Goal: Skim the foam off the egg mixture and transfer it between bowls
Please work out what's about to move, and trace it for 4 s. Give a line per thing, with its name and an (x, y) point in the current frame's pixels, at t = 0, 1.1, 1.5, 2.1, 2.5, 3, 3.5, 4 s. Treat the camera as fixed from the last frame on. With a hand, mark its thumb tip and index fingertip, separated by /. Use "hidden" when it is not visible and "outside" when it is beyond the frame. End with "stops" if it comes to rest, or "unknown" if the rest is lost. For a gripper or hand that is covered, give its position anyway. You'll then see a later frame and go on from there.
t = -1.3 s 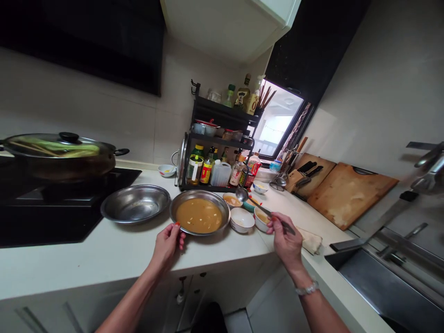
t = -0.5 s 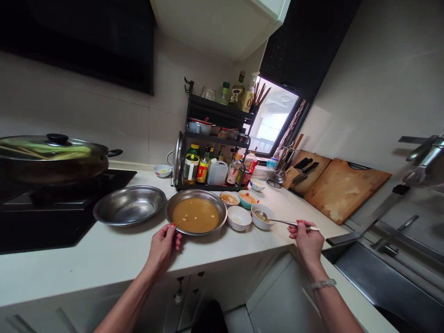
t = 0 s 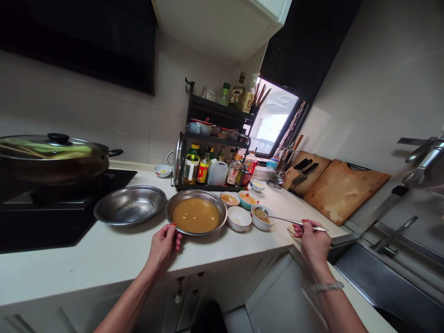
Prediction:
small steel ladle: (286, 221) (268, 207) (279, 222) (286, 223) (278, 217) (239, 210) (282, 216) (280, 223)
right hand: (302, 218)/(303, 220) (278, 216)/(275, 212) (288, 224)/(285, 223) (301, 220)/(303, 223) (293, 214)/(296, 216) (253, 216)/(251, 213) (295, 217)/(293, 216) (290, 221)/(288, 222)

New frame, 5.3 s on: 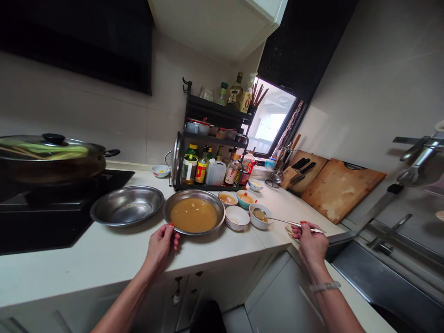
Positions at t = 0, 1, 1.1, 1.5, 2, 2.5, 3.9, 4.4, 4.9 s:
small steel ladle: (284, 222) (236, 209) (235, 208) (274, 213) (278, 223) (284, 223) (235, 210) (250, 212) (279, 221)
right hand: (300, 219)/(302, 222) (250, 214)/(247, 211) (250, 218)/(246, 214) (286, 214)/(285, 214) (290, 220)/(291, 223) (299, 220)/(301, 223) (249, 215)/(246, 212) (261, 227)/(255, 220) (288, 223)/(286, 221)

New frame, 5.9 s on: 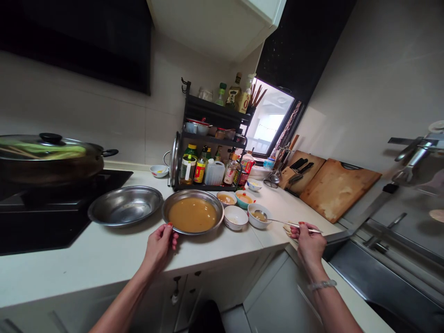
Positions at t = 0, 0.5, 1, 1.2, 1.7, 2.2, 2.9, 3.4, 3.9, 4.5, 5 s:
small steel ladle: (284, 223) (286, 222) (285, 223) (282, 222) (283, 221) (285, 218) (246, 207) (249, 205) (275, 218) (281, 220) (283, 219)
right hand: (298, 220)/(301, 222) (300, 220)/(302, 221) (299, 219)/(301, 222) (297, 219)/(299, 222) (298, 216)/(299, 220) (300, 213)/(302, 217) (259, 206)/(259, 207) (260, 215)/(258, 210) (284, 222)/(280, 220) (295, 217)/(297, 220) (297, 215)/(299, 217)

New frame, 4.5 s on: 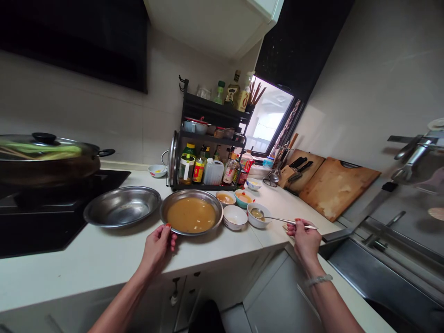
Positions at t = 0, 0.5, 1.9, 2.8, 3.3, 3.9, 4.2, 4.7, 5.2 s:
small steel ladle: (281, 220) (283, 219) (275, 217) (281, 219) (264, 209) (251, 204) (276, 216) (277, 222) (281, 220)
right hand: (295, 217)/(297, 219) (297, 214)/(299, 217) (283, 217)/(281, 217) (295, 216)/(297, 218) (279, 205)/(281, 207) (264, 213)/(260, 209) (287, 216)/(285, 215) (290, 217)/(292, 220) (296, 215)/(298, 218)

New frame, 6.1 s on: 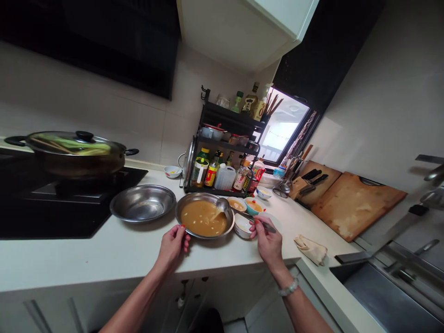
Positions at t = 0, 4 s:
small steel ladle: (243, 214) (314, 246)
right hand: (258, 220)/(255, 217) (331, 258)/(323, 251)

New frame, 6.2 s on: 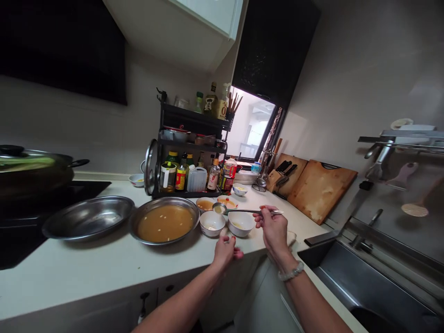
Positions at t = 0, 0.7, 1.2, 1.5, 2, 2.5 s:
small steel ladle: (246, 211) (178, 230) (146, 200) (148, 197) (185, 187) (193, 198)
left hand: (235, 235)/(233, 237) (178, 234)/(186, 231) (146, 194)/(148, 201) (145, 187)/(147, 191) (184, 181)/(186, 181) (191, 191)/(192, 193)
right hand: (261, 204)/(263, 207) (180, 243)/(169, 242) (224, 240)/(219, 234) (224, 237)/(221, 237) stops

